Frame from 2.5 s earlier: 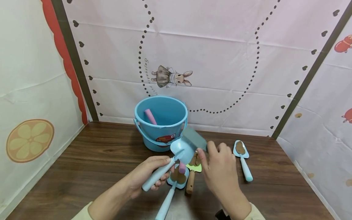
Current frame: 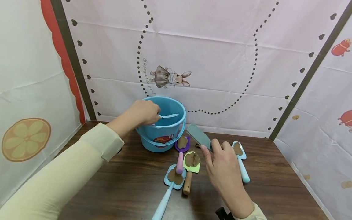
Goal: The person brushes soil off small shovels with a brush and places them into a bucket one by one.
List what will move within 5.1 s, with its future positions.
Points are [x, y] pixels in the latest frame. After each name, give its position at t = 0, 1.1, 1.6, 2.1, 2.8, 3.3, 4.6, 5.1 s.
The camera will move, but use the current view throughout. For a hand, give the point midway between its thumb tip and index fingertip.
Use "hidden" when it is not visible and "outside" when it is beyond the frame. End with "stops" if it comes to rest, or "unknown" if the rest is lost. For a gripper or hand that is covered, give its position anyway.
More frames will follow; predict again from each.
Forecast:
light blue toy shovel: [162, 117] hidden hidden hidden [145, 119] stops
left hand: [153, 116] [147, 121] [152, 118] [160, 121] [159, 143] [162, 147] [172, 162] [172, 155]

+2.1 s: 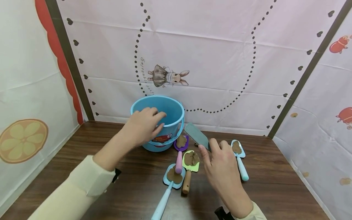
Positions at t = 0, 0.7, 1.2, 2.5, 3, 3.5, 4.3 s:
purple shovel with pink handle: [180, 153] [180, 153] [180, 153] [181, 146] [181, 147] [186, 145] [173, 145]
left hand: [158, 120] [157, 142] [160, 147] [171, 162] [171, 155] [174, 152] [160, 145]
right hand: [197, 146] [198, 145] [198, 146] [198, 147] [197, 148] [197, 147] [193, 152]

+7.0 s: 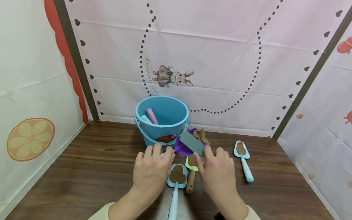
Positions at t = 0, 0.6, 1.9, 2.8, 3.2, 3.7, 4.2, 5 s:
grey-green scrub brush: [194, 145] [185, 151] [196, 143] [211, 136] [209, 135] [202, 138] [193, 144] [206, 137]
purple shovel with pink handle: [174, 151] [176, 151] [174, 151] [174, 151] [176, 155] [177, 156] stops
left hand: [164, 153] [163, 152] [163, 152] [163, 153] [168, 159] [171, 157] [171, 157] [171, 160]
right hand: [194, 154] [186, 159] [195, 153] [209, 146] [208, 147] [202, 150] [194, 156] [203, 148]

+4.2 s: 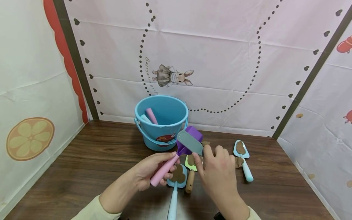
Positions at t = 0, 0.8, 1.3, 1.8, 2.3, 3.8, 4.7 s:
grey-green scrub brush: [193, 144] [206, 136] [186, 149] [208, 135] [189, 146] [197, 141] [213, 133]
right hand: [193, 156] [203, 148] [188, 157] [205, 147] [190, 157] [196, 153] [211, 145]

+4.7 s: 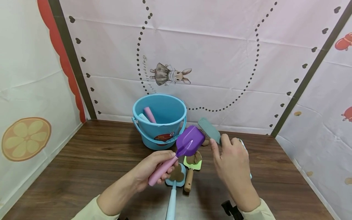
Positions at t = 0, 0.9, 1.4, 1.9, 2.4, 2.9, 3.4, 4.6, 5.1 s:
purple shovel with pink handle: [177, 157] [176, 157] [168, 146] [165, 120] [162, 118] [158, 119] [154, 120] [144, 116] [144, 116]
left hand: [169, 158] [168, 158] [162, 150] [157, 125] [151, 118] [149, 120] [148, 119] [157, 128] [162, 148]

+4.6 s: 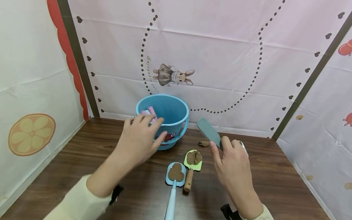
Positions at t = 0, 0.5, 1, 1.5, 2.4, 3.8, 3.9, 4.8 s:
light blue toy shovel: [174, 188] [174, 188] [174, 188] [174, 188] [173, 187] [168, 177] [168, 176] [173, 148]
left hand: [159, 127] [164, 148] [162, 149] [168, 175] [164, 194] [156, 178] [156, 177] [164, 148]

